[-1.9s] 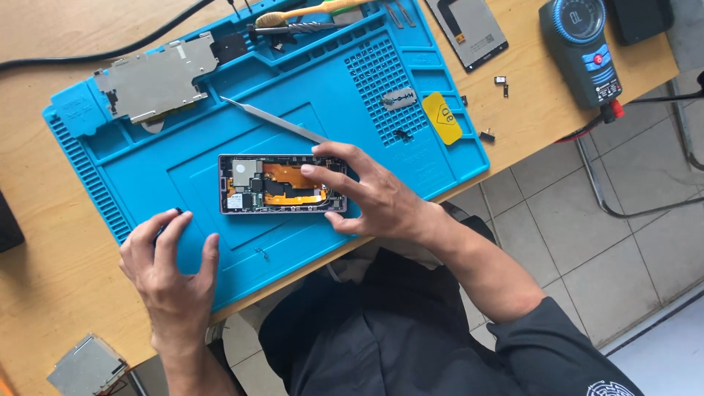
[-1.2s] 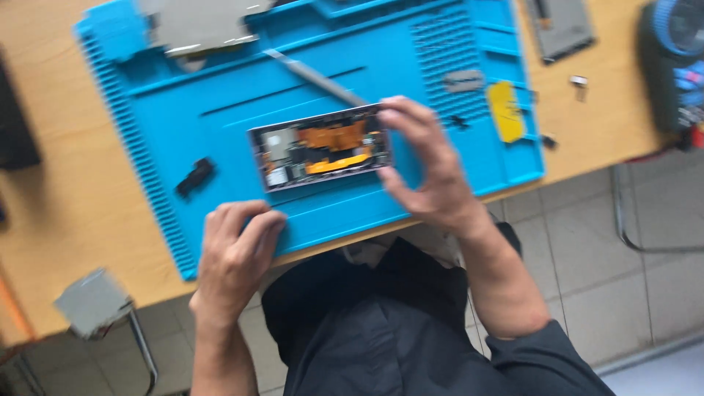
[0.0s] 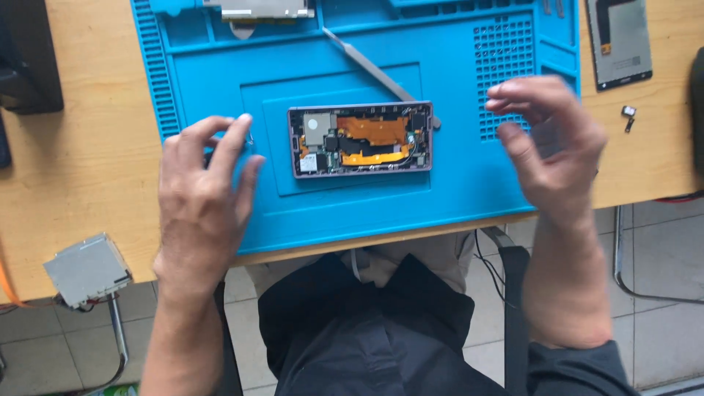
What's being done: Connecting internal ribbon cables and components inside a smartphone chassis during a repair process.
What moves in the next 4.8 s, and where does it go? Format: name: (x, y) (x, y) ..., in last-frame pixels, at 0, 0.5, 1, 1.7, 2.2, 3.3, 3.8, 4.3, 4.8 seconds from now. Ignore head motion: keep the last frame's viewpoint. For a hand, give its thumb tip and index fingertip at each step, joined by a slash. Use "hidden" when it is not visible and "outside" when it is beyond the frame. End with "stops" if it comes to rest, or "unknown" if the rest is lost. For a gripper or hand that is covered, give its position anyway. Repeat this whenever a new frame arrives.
open smartphone chassis: (361, 140) (349, 141) (333, 135) (337, 132) (335, 118) (336, 138) (339, 142) (341, 149) (338, 144)
small green circuit board: (419, 152) (377, 114) (371, 103) (372, 109) (374, 108) hidden (382, 117) stops
left hand: (259, 155)/(245, 116) (367, 214)/(335, 121) (349, 79)/(345, 69) (339, 88)/(339, 68) (337, 85)/(340, 65) (339, 86)/(341, 69) (368, 111)/(358, 71) (363, 109)/(361, 77) (366, 112)/(363, 81)
right hand: (500, 123)/(503, 90) outside (396, 70)/(388, 53) (393, 102)/(383, 82) (395, 80)/(392, 70) (382, 113)/(383, 100) (395, 132)/(377, 103) (405, 127)/(380, 96) (399, 111)/(384, 97)

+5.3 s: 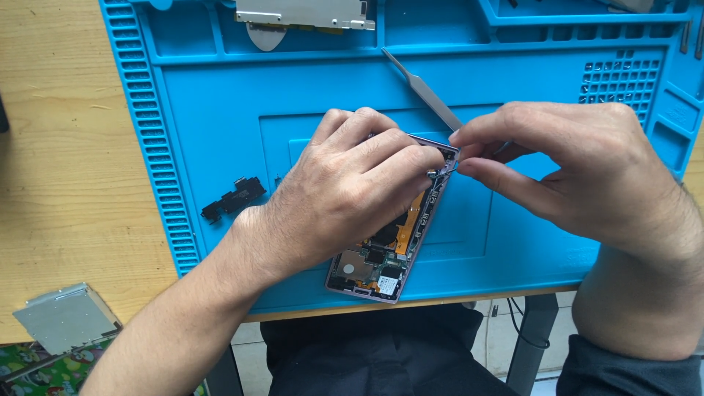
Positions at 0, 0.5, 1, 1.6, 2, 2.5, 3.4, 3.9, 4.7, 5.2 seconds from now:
open smartphone chassis: (387, 218) (388, 218) (387, 219) (387, 216) (372, 210) (363, 213) (387, 250) (434, 279) (438, 264) (441, 261)
small green circuit board: (440, 172) (438, 173) (439, 171) (426, 162) (417, 156) (406, 148) (395, 171) (360, 259) (361, 268) (358, 267)
left hand: (436, 184)/(435, 161) (434, 175)/(437, 157) (428, 171)/(438, 150) (433, 171)/(439, 160) (430, 175)/(434, 158) (355, 144)/(353, 106) (364, 165)/(391, 117) (361, 299)/(347, 268) (349, 274)/(358, 274) (367, 279)/(358, 257)
right hand: (462, 181)/(457, 149) (456, 184)/(452, 133) (467, 177)/(457, 151) (456, 174)/(453, 159) (420, 177)/(432, 137) (403, 187)/(401, 123) (368, 293)/(373, 178) (453, 294)/(400, 248) (381, 292)/(392, 263) (364, 273)/(388, 259)

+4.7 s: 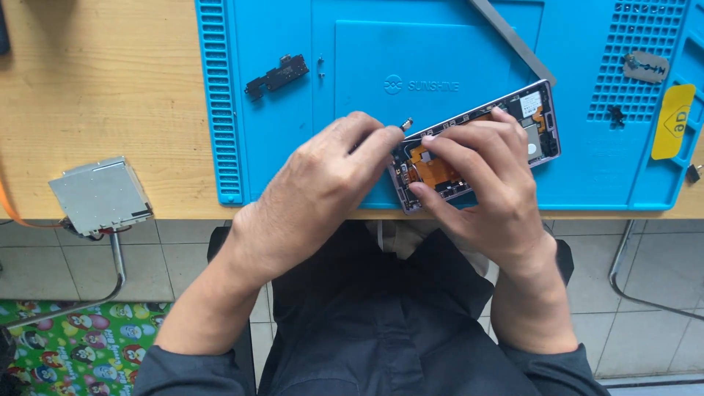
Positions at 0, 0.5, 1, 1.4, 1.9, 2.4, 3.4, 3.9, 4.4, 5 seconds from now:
open smartphone chassis: (473, 145) (476, 147) (473, 150) (482, 148) (487, 143) (489, 143) (491, 139) stops
small green circuit board: (399, 137) (397, 136) (400, 149) (405, 150) (410, 152) (419, 155) (413, 186) (427, 187) (428, 192) (432, 195)
left hand: (386, 149)/(397, 139) (403, 155)/(399, 120) (380, 154)/(379, 160) (398, 159)/(404, 156) (418, 126)/(409, 135) (425, 126)/(406, 133) (411, 191)/(414, 183) (419, 207)/(416, 190) stops
right hand: (411, 182)/(428, 144) (396, 166)/(422, 146) (387, 197)/(420, 152) (405, 207)/(431, 162) (412, 205)/(435, 180) (419, 205)/(433, 188) (434, 189)/(443, 181) (454, 211)/(471, 191) (459, 191)/(468, 189) (459, 195)/(466, 191)

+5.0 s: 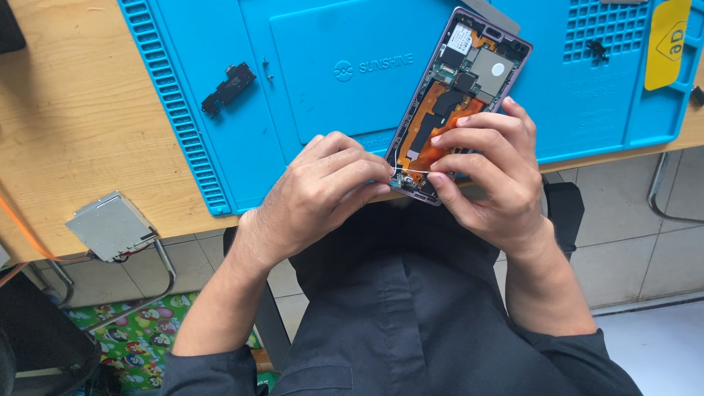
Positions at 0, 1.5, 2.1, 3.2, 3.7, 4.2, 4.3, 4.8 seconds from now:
small green circuit board: (397, 181) (405, 180) (407, 182) (408, 177) (409, 176) (415, 179) stops
left hand: (391, 191)/(384, 178) (392, 187)/(394, 183) (388, 184)/(397, 181) (396, 168)/(383, 159) (385, 152)/(387, 151) (405, 171)/(387, 162) (401, 169)/(388, 164) (395, 164)/(390, 165)
right hand: (430, 172)/(437, 167) (419, 198)/(421, 178) (420, 199)/(416, 184) (417, 192)/(413, 185) (414, 190)/(412, 184) (428, 208)/(459, 201) (430, 208)/(467, 209) (426, 188)/(424, 179)

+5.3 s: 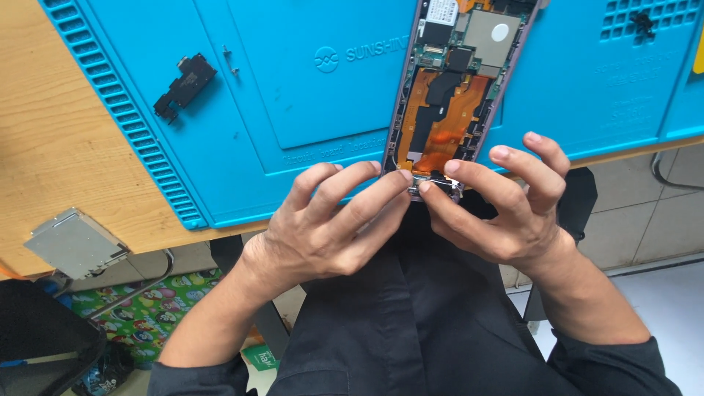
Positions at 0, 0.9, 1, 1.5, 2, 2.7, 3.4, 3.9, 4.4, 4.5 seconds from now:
left hand: (400, 198)/(403, 196) (398, 199)/(409, 189) (397, 199)/(408, 188) (398, 198)/(409, 188) (398, 199)/(408, 186) (398, 205)/(406, 190) (398, 204)/(406, 188) (399, 205)/(404, 190) (388, 211)/(396, 193) (385, 213)/(393, 189)
right hand: (428, 195)/(425, 187) (430, 192)/(428, 188) (430, 193)/(428, 189) (434, 198)/(426, 187) (432, 188)/(428, 188) (440, 191)/(446, 190) (457, 178)/(433, 191) (435, 192)/(436, 183) (433, 182)/(433, 181) (431, 186)/(437, 181)

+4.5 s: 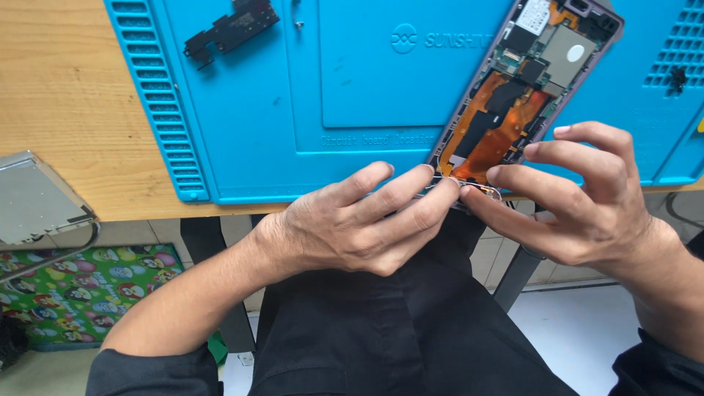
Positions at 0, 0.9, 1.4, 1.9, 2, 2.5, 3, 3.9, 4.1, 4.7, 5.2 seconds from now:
left hand: (441, 215)/(447, 192) (440, 203)/(440, 195) (440, 206)/(442, 193) (436, 211)/(446, 187) (436, 212)/(445, 188) (438, 210)/(444, 188) (436, 215)/(443, 196) (458, 196)/(457, 195) (462, 196)/(458, 197) (469, 189)/(457, 189) (457, 185)/(454, 172)
right hand: (464, 193)/(480, 190) (477, 194)/(451, 173) (478, 208)/(469, 191) (471, 206)/(468, 201) (473, 207)/(469, 201) (474, 220)/(462, 195) (460, 209)/(463, 201) (465, 202)/(467, 192) stops

